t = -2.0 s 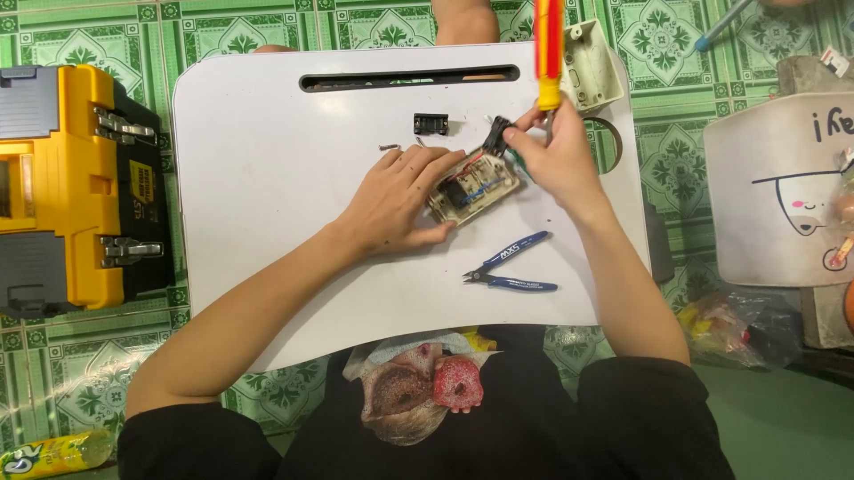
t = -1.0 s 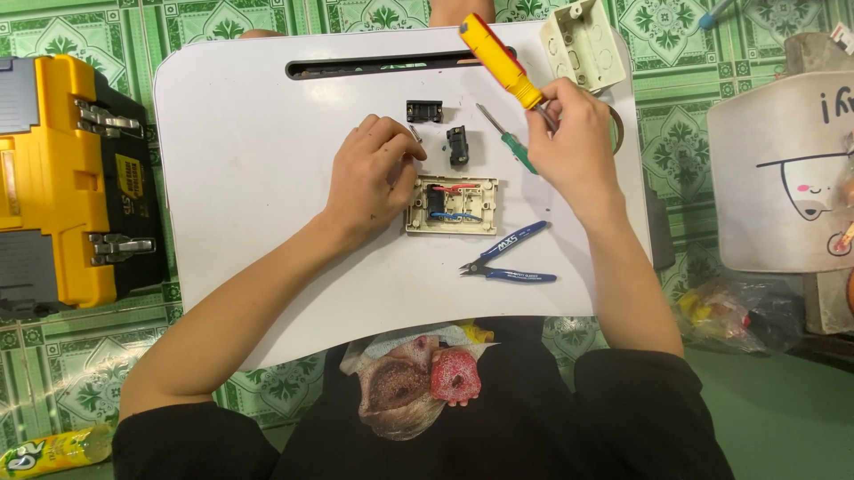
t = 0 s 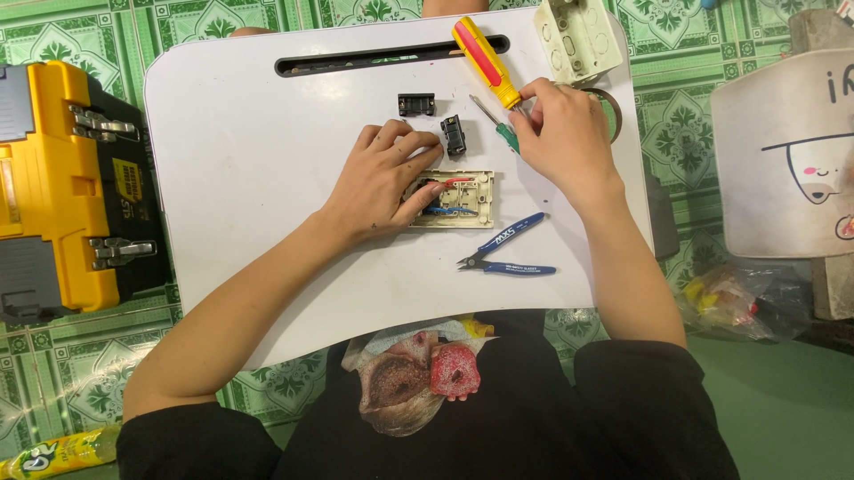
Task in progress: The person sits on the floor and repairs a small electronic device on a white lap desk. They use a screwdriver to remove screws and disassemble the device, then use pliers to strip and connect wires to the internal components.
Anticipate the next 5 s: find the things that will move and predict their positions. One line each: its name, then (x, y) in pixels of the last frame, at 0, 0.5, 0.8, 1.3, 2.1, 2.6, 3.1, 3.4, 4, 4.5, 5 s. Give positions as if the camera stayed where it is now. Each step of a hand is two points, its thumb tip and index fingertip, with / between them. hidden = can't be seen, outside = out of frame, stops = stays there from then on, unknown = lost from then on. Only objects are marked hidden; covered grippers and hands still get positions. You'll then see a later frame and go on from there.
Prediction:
left hand: (442, 184)/(438, 152) (428, 162)/(428, 152) (417, 149)/(403, 137) (423, 165)/(407, 136) (430, 173)/(432, 157) (441, 184)/(441, 167) (433, 172)/(427, 149) (435, 178)/(430, 155) (433, 174)/(429, 151) (434, 180)/(431, 151) (441, 184)/(434, 166)
right hand: (517, 115)/(522, 103) (508, 120)/(521, 102) (492, 112)/(524, 88) (440, 158)/(438, 157) (433, 173)/(444, 174) (435, 178)/(451, 180) (439, 173)/(449, 177) (440, 174)/(447, 177) (443, 172)/(446, 174) stops

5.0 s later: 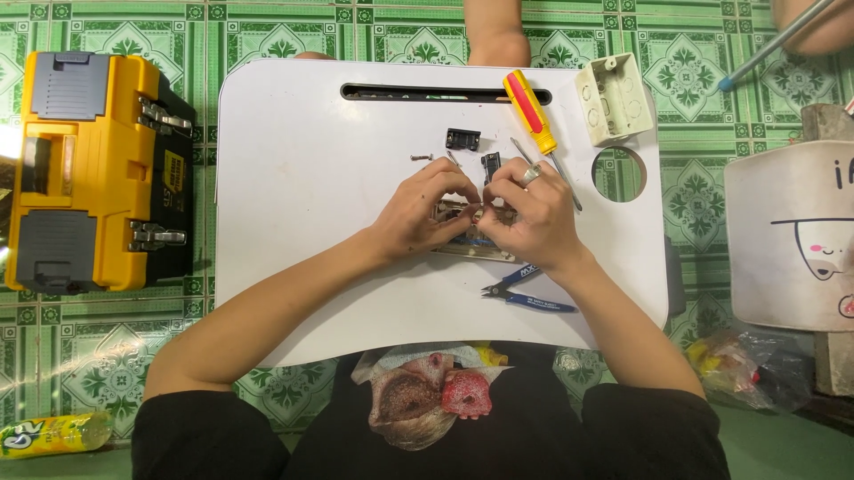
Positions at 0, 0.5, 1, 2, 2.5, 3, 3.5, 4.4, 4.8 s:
left hand: (478, 212)/(477, 195) (480, 207)/(471, 200) (467, 193)/(465, 188) (472, 197)/(474, 170) (470, 197)/(476, 172) (476, 254)/(492, 197) (473, 251)/(488, 195) (476, 255)/(497, 202) (476, 257)/(495, 206)
right hand: (485, 199)/(488, 204) (490, 196)/(492, 201) (530, 173)/(530, 180) (487, 191)/(483, 198) (510, 181)/(508, 187) (525, 229)/(523, 221) (502, 244)/(498, 201) (521, 191)/(504, 184) (514, 204)/(501, 196)

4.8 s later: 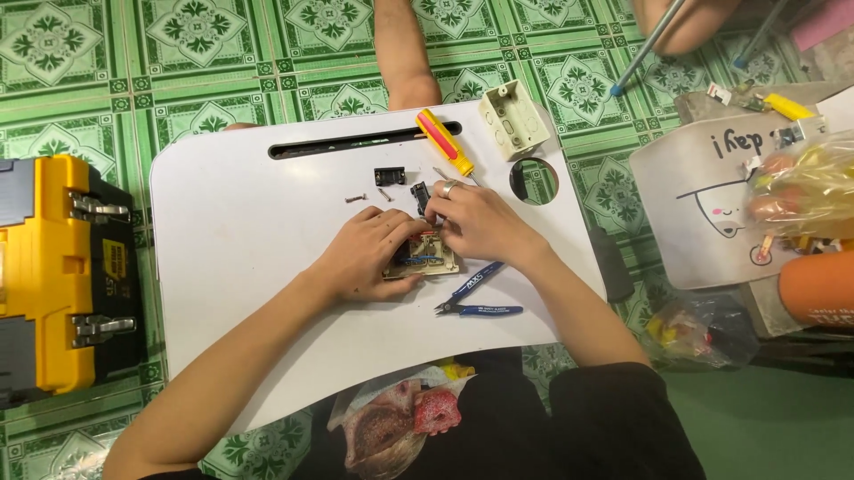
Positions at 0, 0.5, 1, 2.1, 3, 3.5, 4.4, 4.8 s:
left hand: (420, 280)/(429, 230) (393, 226)/(405, 217) (398, 224)/(404, 229) (403, 220)/(401, 216) (403, 222)/(401, 218) (406, 227)/(402, 225) (408, 226)/(399, 223) (395, 222)/(391, 219)
right hand: (447, 225)/(434, 220) (432, 216)/(413, 206) (429, 224)/(410, 214) (409, 226)/(409, 192) (413, 221)/(412, 190) (420, 232)/(411, 190) (415, 230)/(412, 186) (412, 233)/(406, 193)

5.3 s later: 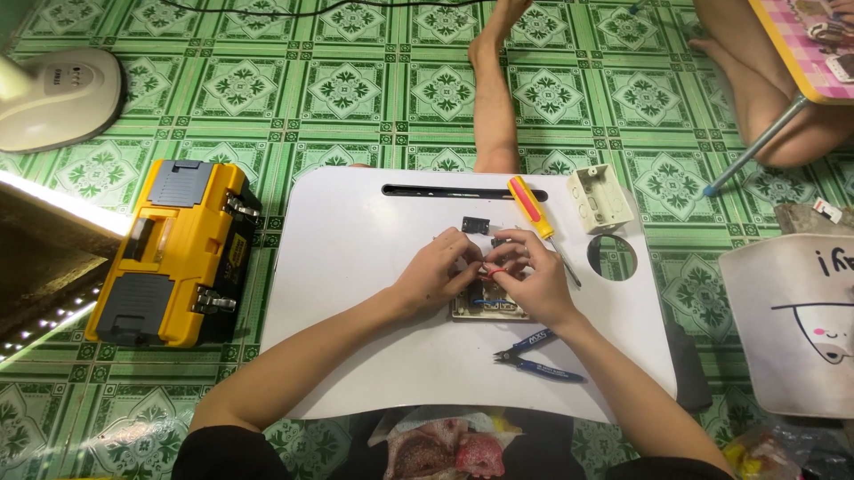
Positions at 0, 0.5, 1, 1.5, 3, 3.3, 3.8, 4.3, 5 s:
left hand: (478, 266)/(477, 262) (481, 269)/(479, 267) (482, 262)/(483, 261) (483, 269)/(480, 266) (478, 258)/(474, 256) (478, 257)/(473, 256) (467, 240)/(469, 248) (472, 243)/(462, 245) (477, 252)/(468, 253)

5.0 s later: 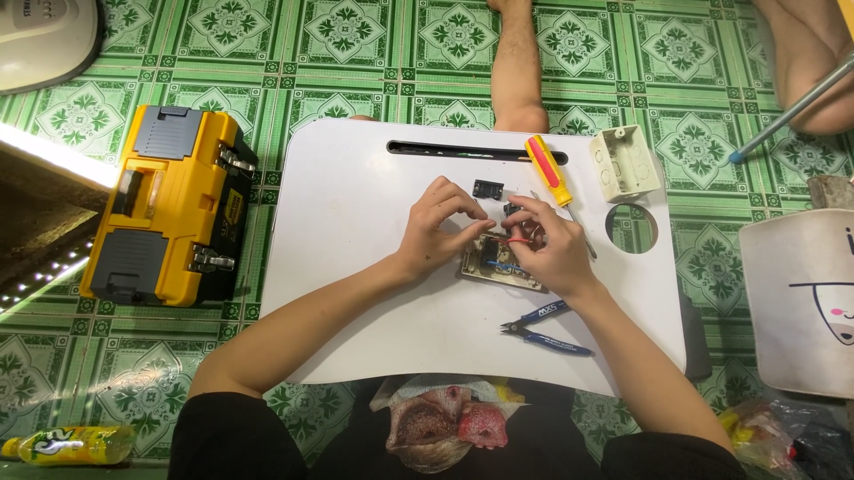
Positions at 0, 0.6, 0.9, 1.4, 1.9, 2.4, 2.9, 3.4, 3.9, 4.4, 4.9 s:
yellow and black toolbox: (168, 207) (168, 207) (168, 207) (168, 207) (168, 207) (168, 207) (157, 214) (189, 244) (193, 255) (181, 256) (168, 258)
left hand: (493, 218)/(483, 220) (494, 225)/(476, 233) (473, 207)/(459, 230) (466, 199)/(455, 219) (465, 189)/(443, 209) (344, 176)/(361, 166) (218, 237)/(135, 190) (245, 265)/(164, 244) (241, 270)/(171, 256) unknown
right hand: (518, 232)/(509, 203) (516, 231)/(505, 213) (516, 231)/(504, 215) (518, 232)/(505, 214) (516, 233)/(503, 216) (520, 247)/(497, 223) (594, 253)/(575, 224) (623, 273)/(622, 246) (621, 270)/(610, 246) stops

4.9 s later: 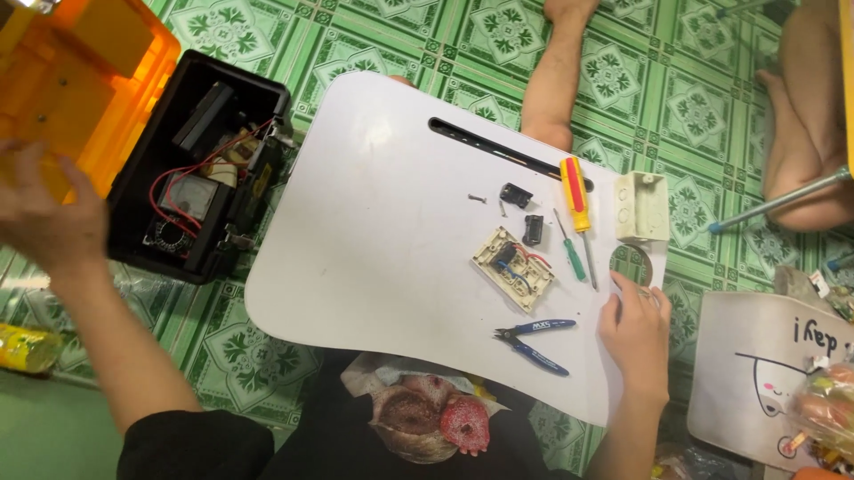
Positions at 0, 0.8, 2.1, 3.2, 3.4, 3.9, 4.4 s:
long red wire: (166, 191) (166, 191) (153, 182) (156, 177) (159, 165) (259, 152) (326, 143)
left hand: (48, 156)/(44, 148) (229, 150)/(242, 145) (221, 158)/(252, 134) (238, 112)/(243, 113) (212, 69)/(219, 64) (427, 131)/(430, 128) (503, 196)/(506, 193)
right hand: (615, 299)/(610, 276) (617, 298)/(614, 274) (677, 300)/(661, 288) (666, 282)/(648, 276) (662, 282)/(646, 274) (644, 276)/(619, 267) (586, 237)/(585, 222)

